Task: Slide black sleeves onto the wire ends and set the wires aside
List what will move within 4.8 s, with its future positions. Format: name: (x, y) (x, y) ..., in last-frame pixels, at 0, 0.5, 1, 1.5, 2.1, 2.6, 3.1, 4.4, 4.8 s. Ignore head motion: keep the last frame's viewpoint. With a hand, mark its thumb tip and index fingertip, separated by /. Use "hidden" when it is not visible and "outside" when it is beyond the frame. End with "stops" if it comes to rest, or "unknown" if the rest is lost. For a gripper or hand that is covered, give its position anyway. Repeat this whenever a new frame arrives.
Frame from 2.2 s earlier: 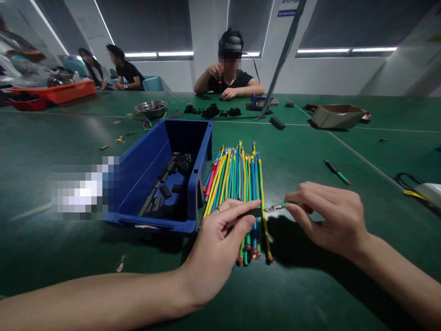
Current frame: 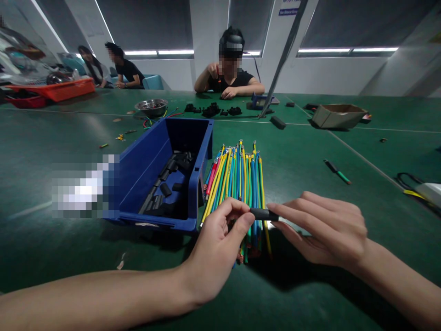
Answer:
green wire with metal lug: (281, 219) (277, 221) (273, 221) (271, 221) (283, 217) (277, 211) (277, 208) (275, 203) (275, 204)
black sleeve: (264, 215) (260, 218) (257, 217) (256, 218) (265, 216) (262, 211) (263, 209) (260, 204) (260, 204)
left hand: (256, 211)/(254, 217) (251, 213)/(250, 227) (246, 211)/(248, 224) (246, 211)/(247, 228) (250, 210)/(250, 232) (244, 206)/(247, 224) (244, 204)/(247, 223) (241, 205)/(246, 214) (242, 205)/(246, 214)
right hand: (276, 215)/(268, 207) (277, 219)/(264, 210) (277, 221)/(262, 211) (272, 224)/(259, 212) (276, 220)/(266, 211) (276, 215)/(265, 205) (286, 207)/(266, 200) (272, 207)/(264, 199) (274, 206)/(263, 199)

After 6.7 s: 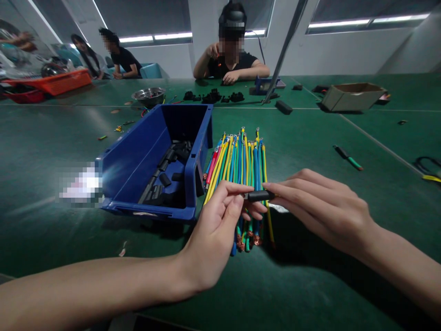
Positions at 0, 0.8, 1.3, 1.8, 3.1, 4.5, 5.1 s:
green wire with metal lug: (276, 196) (277, 200) (289, 208) (298, 213) (294, 214) (303, 174) (300, 171)
black sleeve: (260, 196) (262, 200) (266, 204) (266, 205) (265, 205) (276, 169) (286, 161)
left hand: (244, 192)/(253, 194) (255, 193)/(260, 202) (258, 189)/(252, 216) (258, 190)/(248, 225) (251, 191)/(246, 223) (267, 232)/(270, 235) (277, 248)/(267, 205)
right hand: (277, 200)/(265, 190) (278, 202)/(269, 198) (273, 207)/(270, 204) (276, 207)/(266, 200) (277, 206)/(258, 194) (293, 177)/(290, 174) (291, 173)/(304, 173)

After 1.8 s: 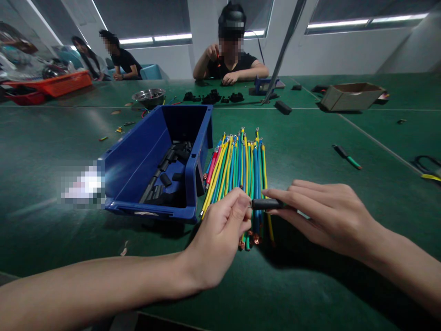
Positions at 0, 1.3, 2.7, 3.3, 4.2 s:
green wire with metal lug: (298, 211) (294, 213) (302, 173) (300, 170) (305, 178)
black sleeve: (266, 204) (265, 204) (276, 168) (286, 161) (286, 164)
left hand: (258, 189)/(248, 224) (251, 190)/(246, 222) (267, 230)/(270, 233) (277, 247)/(267, 204) unknown
right hand: (275, 206)/(266, 199) (276, 205)/(258, 193) (293, 176)/(289, 173) (291, 173)/(304, 172) (298, 176)/(306, 184)

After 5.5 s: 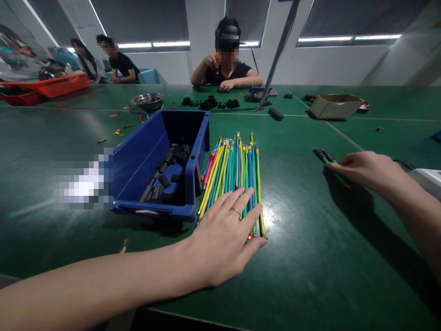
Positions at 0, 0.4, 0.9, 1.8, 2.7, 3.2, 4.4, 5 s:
green wire with metal lug: (336, 172) (335, 170) (335, 168) (335, 166) (350, 165) (354, 171) stops
black sleeve: (321, 156) (322, 156) (321, 155) (322, 156) (337, 156) stops
green wire with black sleeve: (331, 160) (331, 160) (331, 160) (331, 159) (347, 160) (343, 160) stops
left hand: (268, 241)/(261, 208) (268, 240)/(261, 206) (268, 241)/(261, 207) (268, 241)/(261, 206) (268, 242)/(261, 207) (268, 234)/(257, 200) (266, 240)/(260, 206) (265, 230)/(262, 211)
right hand: (330, 172)/(337, 169) (333, 169)/(343, 168) (327, 169)/(335, 165) (329, 170)/(336, 165) (342, 165)/(353, 163) (267, 226)/(253, 165) (264, 253)/(241, 185) (264, 237)/(246, 183)

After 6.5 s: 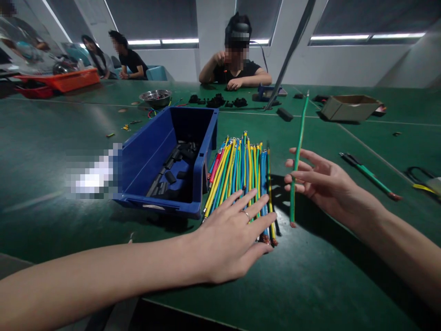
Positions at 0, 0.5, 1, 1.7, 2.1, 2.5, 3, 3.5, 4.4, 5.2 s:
yellow-green wire with metal lug: (298, 161) (315, 139) (265, 127) (233, 184) (238, 194) (236, 193) (243, 203) (245, 199) (273, 205) (281, 199)
left hand: (273, 248)/(276, 217) (276, 245)/(273, 212) (277, 245)/(272, 213) (264, 201)/(265, 188) (255, 194)/(271, 215) (257, 195)/(272, 214) (260, 201)/(267, 212) (258, 192)/(264, 216) (259, 190)/(267, 223) (262, 206)/(268, 222)
right hand: (291, 173)/(290, 152) (303, 153)/(301, 136) (289, 169)/(285, 175) (278, 191)/(276, 195) (273, 210)/(293, 223) (275, 208)/(277, 213) (277, 213)/(287, 220) (278, 207)/(264, 202) (285, 212)/(289, 222) (285, 202)/(267, 198)

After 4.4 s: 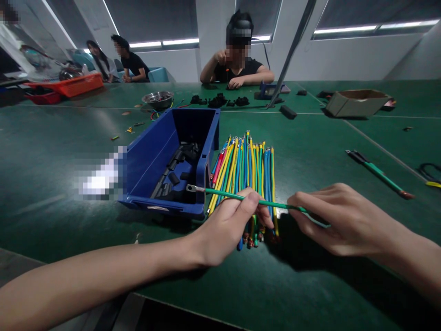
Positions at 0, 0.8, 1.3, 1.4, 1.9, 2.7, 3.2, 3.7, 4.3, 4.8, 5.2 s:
yellow-green wire with metal lug: (277, 205) (286, 199) (302, 199) (302, 200) (312, 210) (340, 204) (348, 209) (351, 219) (352, 217) (354, 217) (369, 217)
left hand: (262, 190)/(271, 224) (266, 207)/(272, 222) (262, 204)/(267, 206) (260, 194)/(263, 201) (259, 195)/(267, 216) (275, 245)/(275, 219) (278, 243)/(274, 213) (279, 230)/(273, 216) (260, 205)/(259, 230) (269, 226)/(271, 223) (275, 243)/(271, 214)
right hand: (289, 213)/(293, 222) (289, 202)/(270, 198) (286, 197)/(293, 210) (283, 199)/(292, 214) (278, 209)/(273, 215) (281, 188)/(276, 189) (281, 192)/(270, 189) (276, 204)/(267, 208) (273, 216)/(275, 223) (281, 204)/(277, 211) (296, 186)/(301, 208)

